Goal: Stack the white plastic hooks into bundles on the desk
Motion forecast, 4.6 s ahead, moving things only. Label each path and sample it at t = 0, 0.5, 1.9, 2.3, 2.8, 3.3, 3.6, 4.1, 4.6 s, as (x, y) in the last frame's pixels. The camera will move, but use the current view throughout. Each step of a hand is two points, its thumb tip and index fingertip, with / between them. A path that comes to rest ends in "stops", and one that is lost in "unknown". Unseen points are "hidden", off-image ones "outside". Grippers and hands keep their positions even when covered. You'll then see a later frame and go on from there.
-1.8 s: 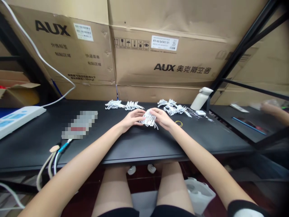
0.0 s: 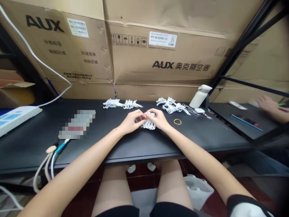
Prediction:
bundle of white plastic hooks: (149, 122) (149, 121) (149, 119) (145, 117) (145, 118) (147, 121) stops
left hand: (147, 121)/(147, 121) (145, 120)/(146, 121) (147, 123)/(147, 120) (145, 123)/(142, 119) (142, 112)/(140, 107) (146, 116)/(145, 118) (145, 115)/(145, 118) (145, 115)/(144, 119) (146, 117)/(142, 121)
right hand: (145, 114)/(146, 115) (146, 112)/(146, 114) (151, 106)/(151, 109) (147, 111)/(149, 114) (146, 115)/(144, 111) (146, 115)/(146, 111) (146, 114)/(145, 113) (145, 117)/(145, 113) (145, 120)/(143, 113)

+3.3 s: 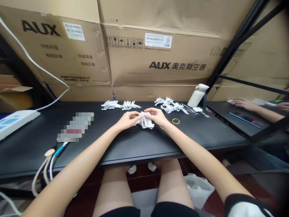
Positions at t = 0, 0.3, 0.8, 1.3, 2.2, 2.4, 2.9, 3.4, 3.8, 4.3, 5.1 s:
bundle of white plastic hooks: (145, 121) (145, 122) (145, 122) (143, 123) (141, 120) (140, 119) (140, 120) (139, 120) (139, 121) (137, 118) (135, 117)
left hand: (143, 117)/(143, 118) (143, 116)/(143, 118) (143, 116)/(142, 120) (143, 118)/(140, 121) (139, 114)/(138, 114) (139, 113)/(139, 115) (141, 115)/(142, 116) (140, 114)/(139, 116) (140, 113)/(138, 117) (137, 110)/(137, 113) (135, 110)/(136, 114)

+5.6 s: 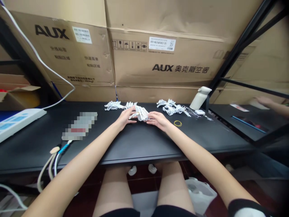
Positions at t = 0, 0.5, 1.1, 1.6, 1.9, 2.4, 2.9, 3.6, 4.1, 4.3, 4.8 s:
bundle of white plastic hooks: (141, 113) (166, 99) (170, 105) stops
loose pile of white plastic hooks: (131, 105) (131, 105) (131, 105) (131, 105) (134, 106) (135, 106) (137, 115) (138, 114) (138, 115) stops
left hand: (136, 106)/(137, 110) (131, 104)/(133, 108) (131, 104)/(133, 108) (134, 109)/(134, 110) (135, 110)/(136, 106) (138, 111)/(138, 106) (140, 121)/(141, 112) (141, 121)/(142, 112) (140, 120)/(141, 114) (140, 120)/(142, 113) (141, 122)/(141, 114)
right hand: (147, 115)/(149, 115) (167, 103)/(169, 103) (172, 102)/(174, 104) (174, 103)/(174, 104) (171, 103)/(171, 104) (168, 103)/(168, 105) (143, 116)/(143, 117) (144, 116)/(145, 118) (146, 114)/(146, 116) (146, 116)/(146, 117) (154, 115)/(150, 117)

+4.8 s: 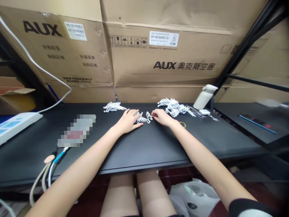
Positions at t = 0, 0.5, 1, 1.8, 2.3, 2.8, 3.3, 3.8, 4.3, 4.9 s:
small stack of white plastic hooks: (149, 116) (146, 108) (142, 109) (136, 109) (138, 110) stops
white plastic hook: hidden hidden hidden (143, 116) (151, 107) (144, 110) hidden hidden hidden hidden
left hand: (143, 124)/(142, 116) (143, 120)/(141, 108) (142, 115)/(140, 109) (138, 112)/(136, 111) (139, 114)/(136, 112) (141, 116)/(139, 112) (141, 114)/(138, 111) (141, 114)/(139, 113) (140, 115)/(141, 114) (141, 116)/(140, 113)
right hand: (156, 117)/(152, 118) (152, 111)/(150, 111) (147, 113)/(144, 113) (150, 119)/(148, 120) (156, 112)/(156, 112) (148, 115)/(148, 115) (145, 115)/(147, 116) (146, 113)/(147, 114) (145, 115)/(147, 115) (145, 113)/(144, 116)

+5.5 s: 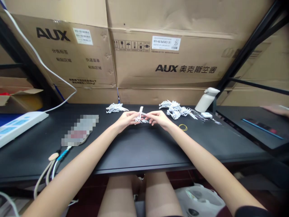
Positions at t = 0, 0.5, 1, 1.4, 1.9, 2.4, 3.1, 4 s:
small stack of white plastic hooks: (141, 113) (141, 113) (139, 114) (138, 112) (136, 110) (133, 109) (137, 111) (139, 112)
white plastic hook: hidden hidden hidden hidden hidden (142, 117) (147, 104) (141, 111)
left hand: (141, 113)/(143, 115) (142, 116)/(144, 116) (141, 116)/(140, 118) (141, 114)/(138, 112) (139, 111)/(138, 110) (136, 109)/(136, 109) (140, 113)/(140, 110) (140, 115)/(141, 112)
right hand: (146, 115)/(144, 117) (147, 115)/(145, 117) (145, 117)/(143, 119) (146, 112)/(145, 118) (147, 120)/(146, 121) (150, 120)/(148, 121) (153, 109)/(154, 110) (149, 115)/(149, 116)

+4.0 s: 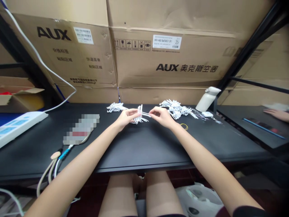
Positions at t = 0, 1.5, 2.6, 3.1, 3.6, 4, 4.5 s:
small stack of white plastic hooks: (140, 111) (139, 112) (139, 115) (134, 110) (135, 111) (137, 111) (138, 110)
white plastic hook: hidden hidden hidden hidden (146, 115) (150, 104) (145, 108)
left hand: (141, 114)/(142, 111) (141, 113)/(142, 112) (143, 116)/(144, 116) (137, 108)/(138, 111) (139, 110)/(139, 112) (141, 111)/(141, 112) (142, 113)/(142, 111)
right hand: (149, 115)/(150, 116) (149, 115)/(149, 116) (146, 116)/(147, 121) (144, 122)/(142, 119) (151, 119)/(150, 121) (156, 109)/(156, 111) (152, 112)/(152, 113)

